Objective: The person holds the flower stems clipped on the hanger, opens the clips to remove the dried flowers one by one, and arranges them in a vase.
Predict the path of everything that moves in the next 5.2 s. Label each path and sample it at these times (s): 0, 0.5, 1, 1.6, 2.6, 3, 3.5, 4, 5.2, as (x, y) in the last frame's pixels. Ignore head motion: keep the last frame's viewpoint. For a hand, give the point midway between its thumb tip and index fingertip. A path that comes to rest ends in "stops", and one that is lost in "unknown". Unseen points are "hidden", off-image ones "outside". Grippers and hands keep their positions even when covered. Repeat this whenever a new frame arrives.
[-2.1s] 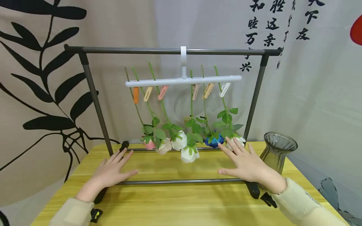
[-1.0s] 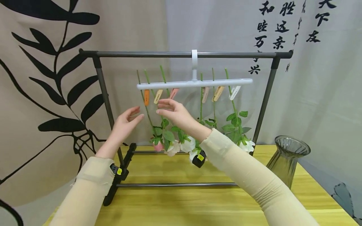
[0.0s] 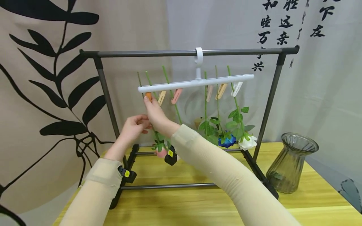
pink rose: (157, 137) (152, 138) (149, 149) (148, 145) (145, 138) (141, 144) (151, 154) (172, 161) (218, 137)
left hand: (148, 120) (146, 121) (145, 136) (141, 133) (138, 123) (135, 128) (148, 139) (170, 148) (150, 108)
right hand: (145, 95) (143, 93) (145, 91) (145, 94) (148, 111) (151, 128) (159, 136) (167, 135) (236, 108)

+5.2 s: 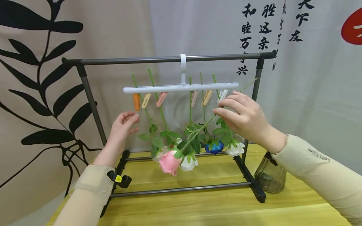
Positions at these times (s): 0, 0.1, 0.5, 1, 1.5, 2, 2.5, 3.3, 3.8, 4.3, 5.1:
pink rose: (191, 139) (196, 133) (217, 107) (256, 79) (263, 96) (261, 112) (258, 118) (264, 131) stops
left hand: (135, 113) (135, 109) (144, 105) (142, 104) (140, 105) (140, 105) (141, 106) (141, 106) (142, 107) (139, 106) (138, 107)
right hand: (214, 111) (221, 107) (248, 103) (268, 106) (270, 124) (268, 137) (268, 140) (273, 125) (233, 97) (151, 105) (140, 99)

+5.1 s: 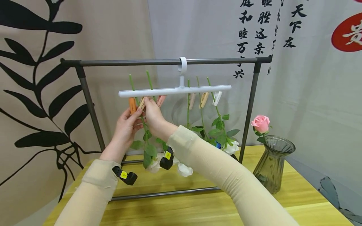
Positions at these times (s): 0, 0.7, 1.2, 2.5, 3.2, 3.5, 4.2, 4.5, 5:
cream blush rose: (147, 136) (150, 145) (147, 159) (139, 165) (142, 158) (148, 158) (152, 167) (153, 167) (172, 161)
left hand: (138, 109) (143, 122) (144, 140) (137, 143) (140, 125) (146, 124) (154, 136) (157, 138) (150, 123)
right hand: (140, 100) (144, 97) (143, 96) (140, 97) (150, 129) (153, 132) (150, 129) (156, 130) (192, 121)

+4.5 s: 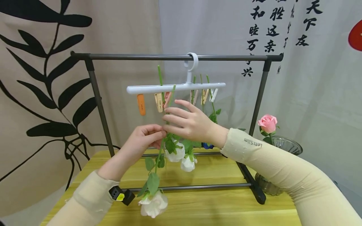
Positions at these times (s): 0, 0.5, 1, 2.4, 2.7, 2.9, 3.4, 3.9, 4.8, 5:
cream blush rose: (158, 161) (177, 156) (206, 132) (285, 98) (282, 105) (281, 109) (278, 111) (277, 120) stops
large white rose: (171, 143) (171, 143) (171, 143) (171, 133) stops
left hand: (163, 133) (156, 118) (157, 103) (160, 103) (160, 103) (160, 103) (161, 103) (161, 104) (166, 114) (167, 116)
right hand: (162, 125) (198, 117) (243, 106) (281, 130) (279, 136) (278, 140) (277, 146) (278, 145) (202, 107) (182, 100)

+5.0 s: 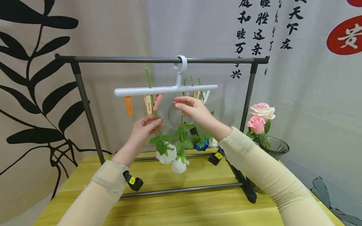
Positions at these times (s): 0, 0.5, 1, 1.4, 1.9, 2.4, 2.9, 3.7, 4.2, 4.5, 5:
large white rose: (161, 135) (157, 136) (157, 139) (155, 148) (152, 164) (152, 156) (154, 151) (164, 152) (170, 158) (175, 156) (196, 130)
left hand: (158, 119) (153, 118) (152, 118) (154, 130) (152, 147) (150, 135) (153, 128) (167, 129) (172, 136) (176, 134) (175, 115)
right hand: (172, 102) (153, 95) (150, 95) (154, 93) (156, 94) (157, 95) (160, 107) (168, 124) (172, 129) (181, 128) (220, 103)

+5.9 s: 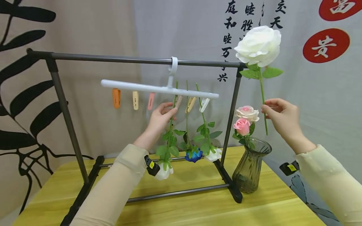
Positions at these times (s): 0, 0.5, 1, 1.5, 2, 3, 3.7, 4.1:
large white rose: (261, 75) (269, 100) (262, 111) (270, 124) (259, 124) stops
white rose: (169, 141) (164, 144) (162, 144) (164, 145) (163, 145) (163, 147) (166, 149) (165, 150)
left hand: (172, 106) (170, 106) (169, 107) (170, 107) (169, 107) (167, 118) (169, 119) (168, 122)
right hand: (258, 105) (259, 125) (255, 136) (258, 140) (263, 134) (175, 108) (169, 97) (170, 97)

